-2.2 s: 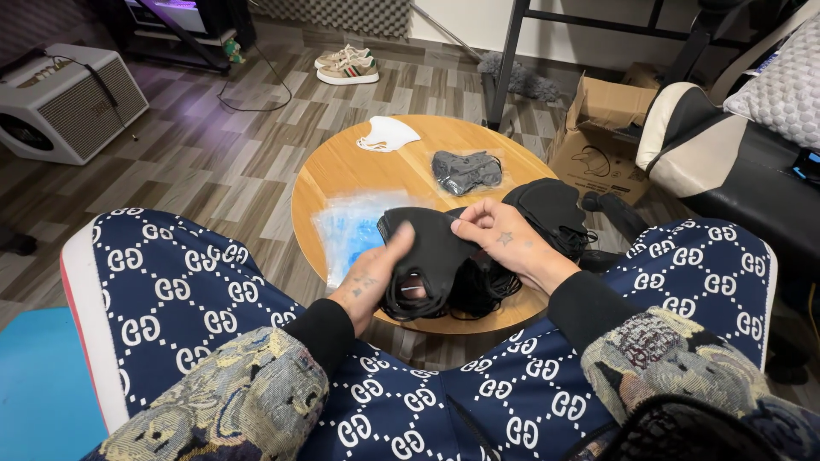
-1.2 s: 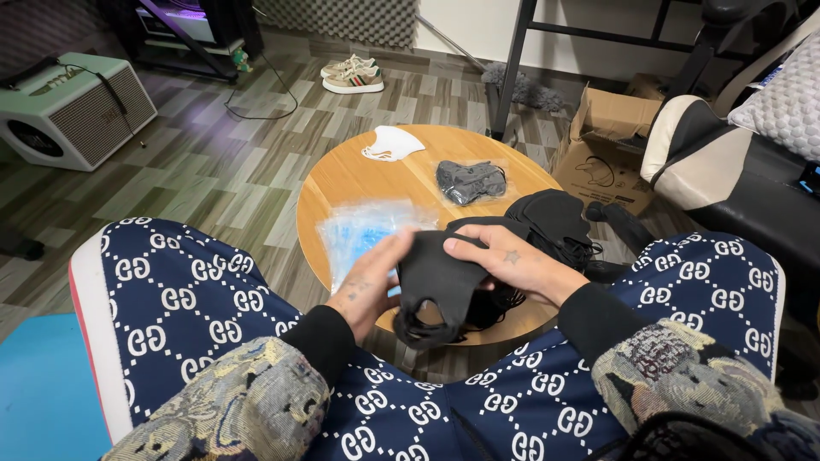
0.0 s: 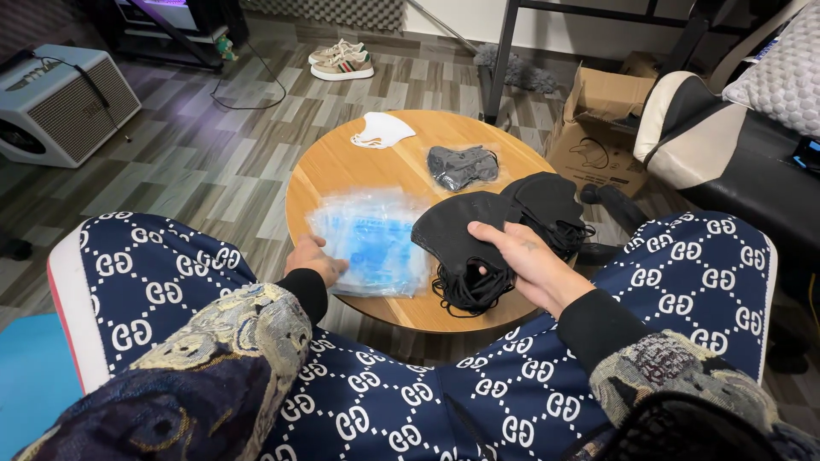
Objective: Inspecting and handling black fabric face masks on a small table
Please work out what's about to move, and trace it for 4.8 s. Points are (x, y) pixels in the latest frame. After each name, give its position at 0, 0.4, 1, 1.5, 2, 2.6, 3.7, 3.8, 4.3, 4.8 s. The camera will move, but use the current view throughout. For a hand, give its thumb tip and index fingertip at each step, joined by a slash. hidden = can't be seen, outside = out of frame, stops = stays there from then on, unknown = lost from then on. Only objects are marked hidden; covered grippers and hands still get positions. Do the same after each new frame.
stack of black face masks: (461, 241) (460, 240) (460, 241) (461, 243) (457, 236) (463, 201) (444, 245) (444, 245) (446, 255) (438, 239)
clear plastic bag: (369, 243) (366, 242) (366, 244) (363, 249) (363, 244) (375, 253) (412, 254) (413, 254) (407, 259) (413, 235)
left hand: (347, 261)/(322, 248) (334, 254)/(331, 246) (355, 238)/(358, 224) (380, 239)/(375, 225) (373, 211)/(370, 222) (402, 231)/(395, 233) (421, 235)/(418, 230) (419, 237)/(416, 233) (417, 199)/(389, 163) (412, 230)/(403, 234)
right hand: (466, 224)/(464, 232) (467, 226)/(464, 235) (467, 227)/(466, 236) (465, 230)/(464, 236) (461, 225)/(462, 221) (465, 204)/(464, 178) (449, 244)/(452, 232) (456, 242)/(458, 234) (449, 254)/(455, 252) (451, 229)/(452, 242)

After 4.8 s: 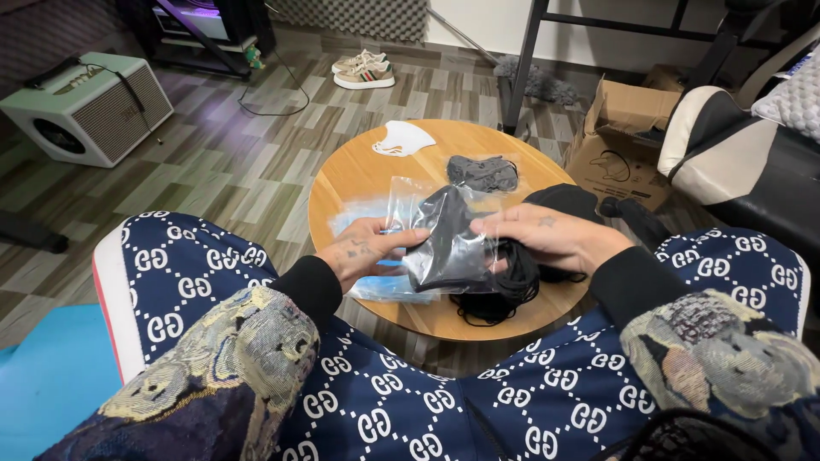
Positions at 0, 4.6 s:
left hand: (430, 236)/(420, 240) (411, 259)/(409, 266)
right hand: (469, 236)/(470, 249) (802, 404)/(782, 436)

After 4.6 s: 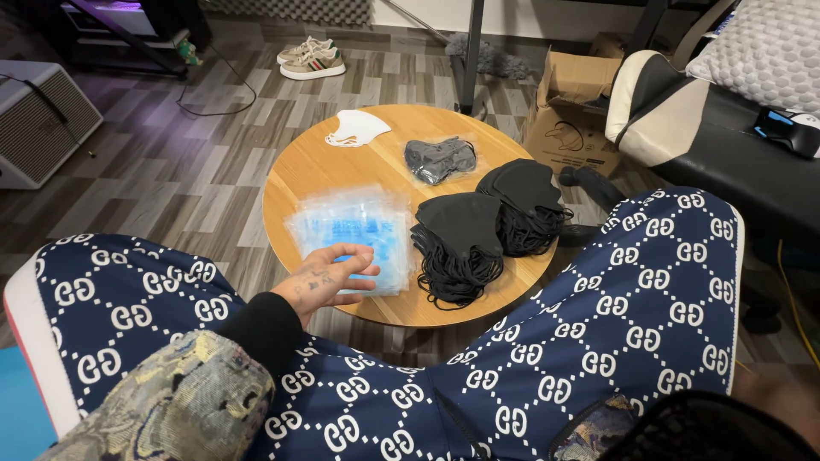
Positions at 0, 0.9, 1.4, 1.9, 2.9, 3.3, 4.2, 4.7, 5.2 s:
black fabric face mask: (459, 224) (459, 224) (465, 224) (467, 217) (414, 229) (376, 242) (374, 241) hidden hidden
black fabric face mask: hidden hidden hidden hidden hidden (458, 221) (473, 213) (391, 244) (396, 247)
left hand: (373, 252)/(372, 259) (369, 250)/(370, 256) (370, 253)/(373, 261) (385, 224)/(386, 224) (393, 205)/(400, 214) (375, 225)/(371, 238) (366, 225)/(374, 239) (382, 227)/(389, 248) (372, 211)/(389, 238)
right hand: (750, 341)/(735, 372) (484, 226)/(485, 195) (489, 221)/(494, 196) (499, 186)/(500, 180) (442, 198)/(441, 191) (474, 211)/(480, 191) (510, 188)/(509, 182) (425, 224)/(427, 218) (416, 223)/(421, 217)

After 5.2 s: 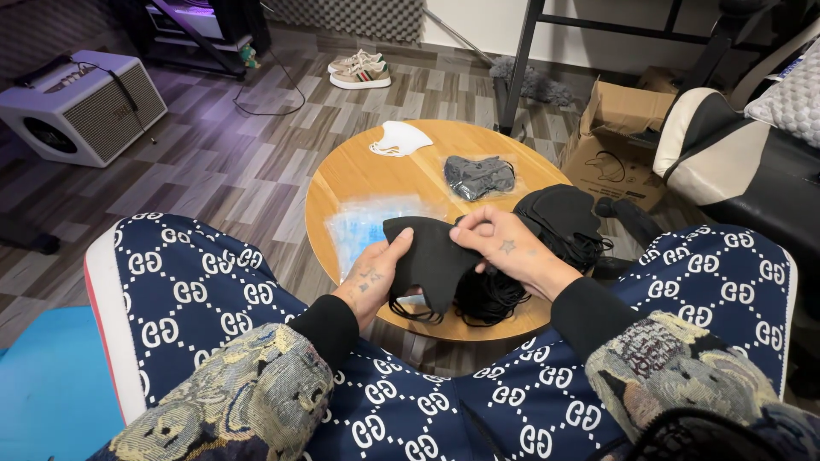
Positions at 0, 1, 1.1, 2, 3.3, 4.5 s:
black fabric face mask: (430, 259) (438, 260) (436, 262) (415, 257) (399, 244) hidden
black fabric face mask: hidden hidden hidden (490, 237) (461, 257) (435, 258)
left hand: (413, 222)/(425, 249) (433, 236)/(440, 253) (433, 241)/(440, 259) (404, 245)/(410, 259) (415, 240)/(424, 256) (423, 226)/(425, 251)
right hand: (452, 237)/(457, 232) (450, 227)/(444, 239) (449, 229)/(443, 238) (506, 247)/(519, 216) (489, 225)/(483, 228) (452, 231)/(451, 227)

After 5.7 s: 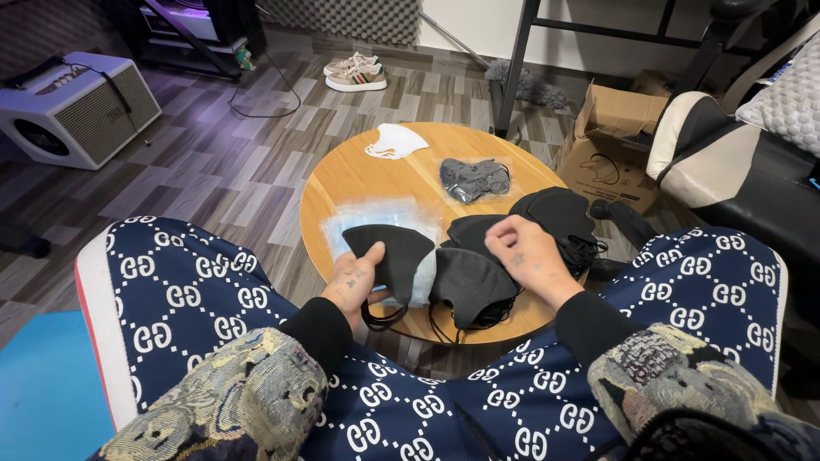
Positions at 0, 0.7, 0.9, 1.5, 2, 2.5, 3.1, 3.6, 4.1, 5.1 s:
black fabric face mask: (471, 282) (472, 278) (479, 271) (428, 261) (427, 267) (431, 268) (437, 261) (431, 263) (407, 259) (407, 259)
left hand: (387, 239)/(383, 253) (389, 240)/(383, 253) (390, 236)/(382, 251) (418, 233)/(421, 250) (429, 231)/(436, 259) (419, 228)/(423, 252) (392, 221)/(406, 216) (425, 249)/(424, 267) (397, 244)/(395, 257) (401, 242)/(403, 257)
right hand: (485, 243)/(488, 236) (489, 269)/(493, 260) (494, 251)/(488, 248) (453, 240)/(450, 238) (446, 242)/(448, 236) (446, 235)/(443, 235) (452, 236)/(439, 242) (449, 231)/(446, 230) (499, 251)/(509, 221) (527, 211)/(523, 204)

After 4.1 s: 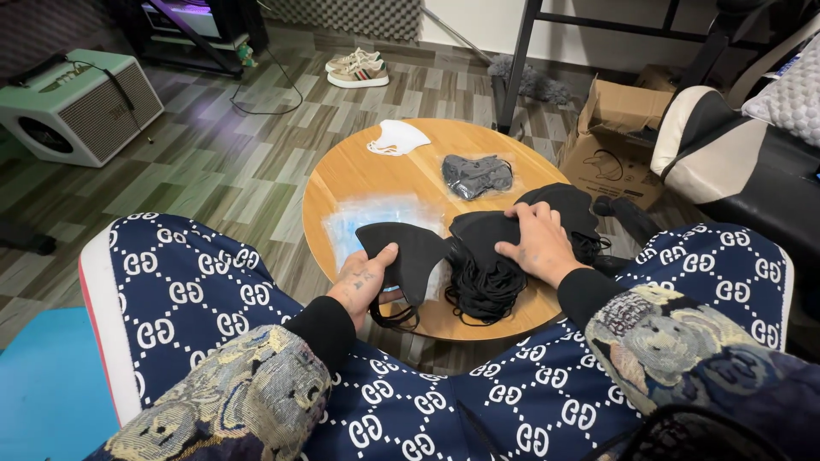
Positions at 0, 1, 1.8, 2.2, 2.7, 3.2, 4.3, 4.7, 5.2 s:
black fabric face mask: (487, 237) (494, 230) (426, 256) (431, 256) (436, 261) (432, 259) (411, 258) stops
left hand: (398, 241)/(396, 254) (402, 239)/(404, 253) (421, 248)/(428, 262) (405, 214)/(433, 243) (411, 220)/(419, 241) (390, 217)/(404, 216) (403, 245)/(408, 260) stops
right hand: (500, 247)/(510, 217) (528, 207)/(524, 200) (454, 235)/(455, 229) (452, 236)/(458, 228) (457, 233)/(447, 240) (454, 235)/(437, 244) (501, 251)/(508, 216) (502, 250)/(515, 215) (519, 216)/(521, 209)

